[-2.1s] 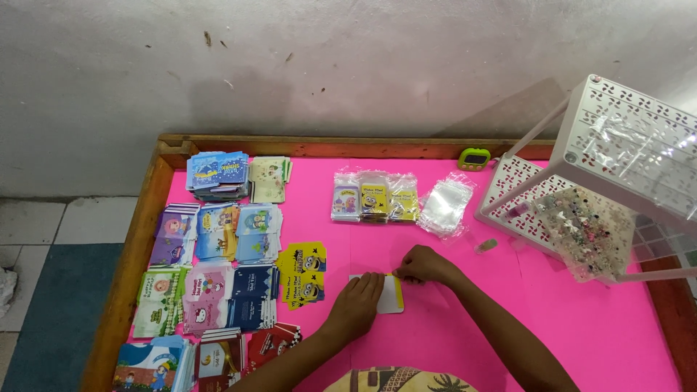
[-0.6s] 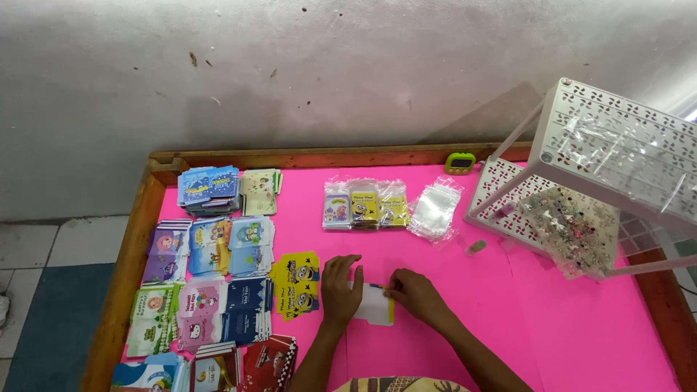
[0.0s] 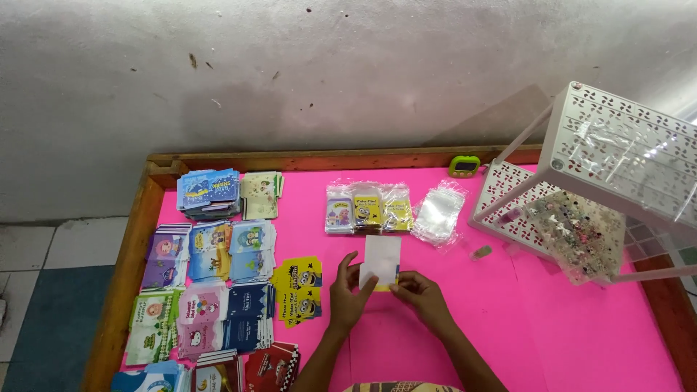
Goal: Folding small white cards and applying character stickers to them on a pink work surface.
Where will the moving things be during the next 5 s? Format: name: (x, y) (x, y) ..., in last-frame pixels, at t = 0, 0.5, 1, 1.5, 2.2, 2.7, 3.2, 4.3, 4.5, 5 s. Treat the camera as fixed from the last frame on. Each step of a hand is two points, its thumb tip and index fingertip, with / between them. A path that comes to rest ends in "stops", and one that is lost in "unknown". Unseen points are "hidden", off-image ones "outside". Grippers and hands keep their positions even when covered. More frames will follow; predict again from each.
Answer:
yellow Minion folding card: (381, 264) (382, 275) (375, 280) (381, 276) (382, 273) (382, 273) (382, 274) (385, 279) stops
left hand: (375, 281)/(356, 254) (369, 276)/(365, 262) (379, 285)/(354, 248) (377, 287)/(352, 249) (372, 279)/(369, 267) (372, 276)/(369, 266) (372, 278)/(369, 267) (375, 280)/(372, 269) stops

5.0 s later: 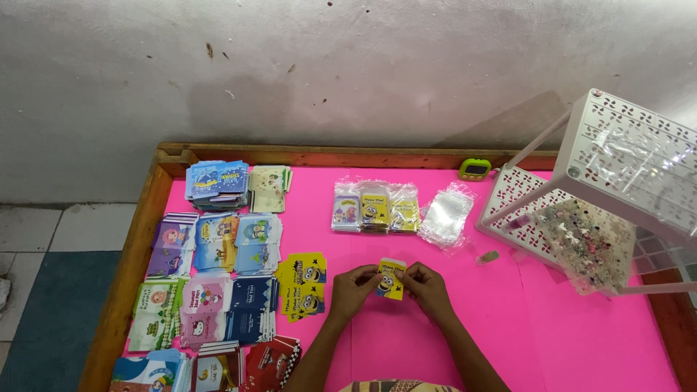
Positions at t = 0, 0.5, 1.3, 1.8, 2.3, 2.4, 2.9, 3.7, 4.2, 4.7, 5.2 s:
left hand: (381, 279)/(378, 268) (381, 280)/(379, 269) (378, 283)/(381, 275) (382, 294)/(381, 279) (377, 298)/(381, 283) (377, 298)/(381, 283) (374, 299)/(379, 282) (377, 298)/(381, 284) stops
right hand: (401, 275)/(402, 281) (405, 269)/(402, 274) (392, 274)/(392, 270) (388, 271)/(395, 273) (385, 272)/(394, 281) (385, 273)/(393, 282) (401, 273)/(410, 279) (414, 270)/(420, 279) (384, 275)/(394, 280) (405, 270)/(413, 276) (410, 266)/(418, 272)

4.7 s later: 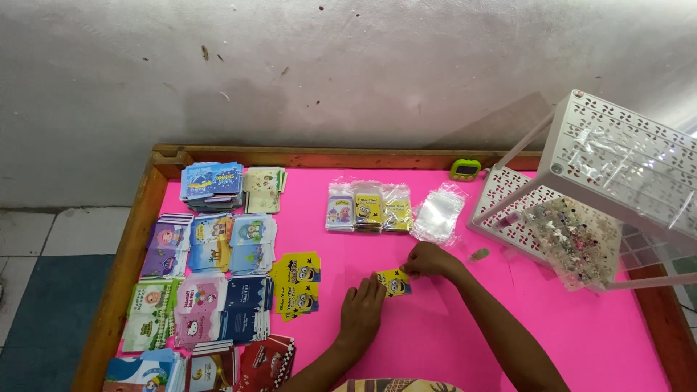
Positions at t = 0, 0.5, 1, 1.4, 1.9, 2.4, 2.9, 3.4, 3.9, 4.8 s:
yellow Minion folding card: (392, 283) (393, 286) (391, 293) (388, 275) (388, 281) (388, 283) (388, 281) (388, 282) (391, 273) (391, 262)
left hand: (374, 300)/(379, 286) (377, 302)/(380, 287) (377, 284)/(377, 281) (374, 294)/(378, 275) (379, 291)/(376, 277) (374, 295)/(376, 282) (377, 293)/(376, 282) (379, 299)/(374, 282) (381, 283)/(377, 264) (381, 278)/(378, 269)
right hand: (404, 270)/(412, 275) (409, 265)/(417, 271) (401, 287)/(405, 284) (397, 289)/(398, 283) (389, 271)/(392, 276) (380, 273)/(390, 278) (396, 269)/(407, 276) (399, 271)/(403, 268) (400, 283)/(398, 276) (401, 282)/(401, 270)

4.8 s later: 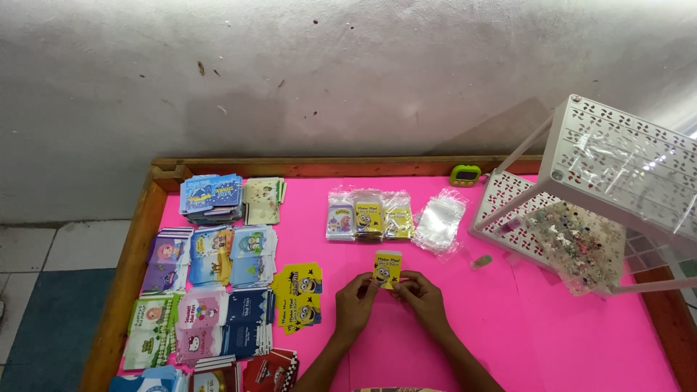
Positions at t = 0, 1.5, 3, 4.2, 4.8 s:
yellow Minion folding card: (387, 269) (373, 303) (397, 285) (388, 311) (398, 299)
right hand: (397, 289)/(398, 276) (385, 298)/(379, 299) (398, 282)/(396, 277) (386, 291)/(388, 296) (412, 285)/(411, 289)

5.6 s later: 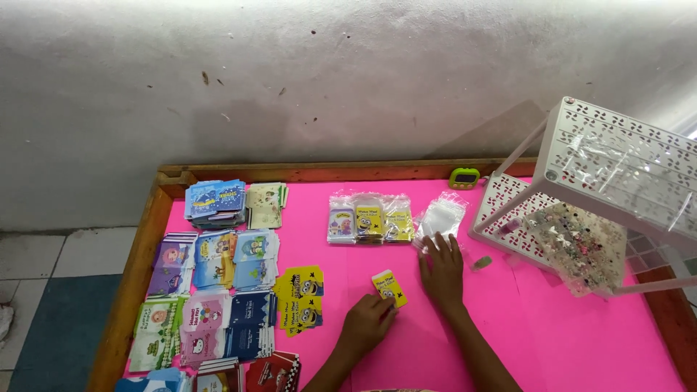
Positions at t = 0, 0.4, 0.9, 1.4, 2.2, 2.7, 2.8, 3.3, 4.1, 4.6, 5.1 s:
yellow Minion folding card: (389, 290) (390, 294) (382, 296) (386, 300) (388, 319) (391, 319) (391, 315) (388, 302) (386, 302) stops
clear plastic sleeve: hidden (434, 227) (359, 270) (352, 283) (358, 286) (358, 285) (351, 274) (350, 274) (354, 274) (354, 270) (363, 283)
left hand: (394, 312)/(392, 301) (384, 300)/(379, 282) (365, 287)/(367, 285) (358, 285)/(355, 271) (360, 287)/(353, 269) (348, 282)/(350, 269) (349, 282)/(349, 268) (348, 280)/(344, 267) (353, 281)/(341, 269) (359, 283)/(348, 271) (367, 289)/(353, 270)
right hand: (421, 257)/(427, 239) (419, 266)/(422, 248) (381, 310)/(375, 287) (380, 305)/(377, 282) (390, 329)/(386, 306) (396, 326)/(390, 304) (393, 318)/(392, 309) (389, 296)/(387, 290) stops

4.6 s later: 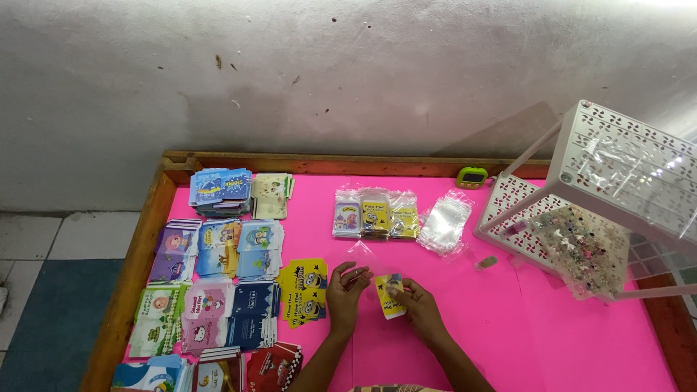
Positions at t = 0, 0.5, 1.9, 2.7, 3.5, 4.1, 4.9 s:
yellow Minion folding card: (391, 296) (390, 300) (382, 282) (387, 279) (391, 286) stops
clear plastic sleeve: (362, 264) (370, 276) (382, 282) (395, 286) (401, 287) stops
left hand: (367, 277)/(356, 265) (374, 283)/(360, 264) (386, 292)/(363, 262) (372, 281)/(371, 274) (374, 282)/(375, 274) stops
right hand: (394, 291)/(391, 285) (395, 292)/(390, 287) (399, 298)/(395, 279) (401, 285)/(403, 292) (400, 292)/(401, 286) stops

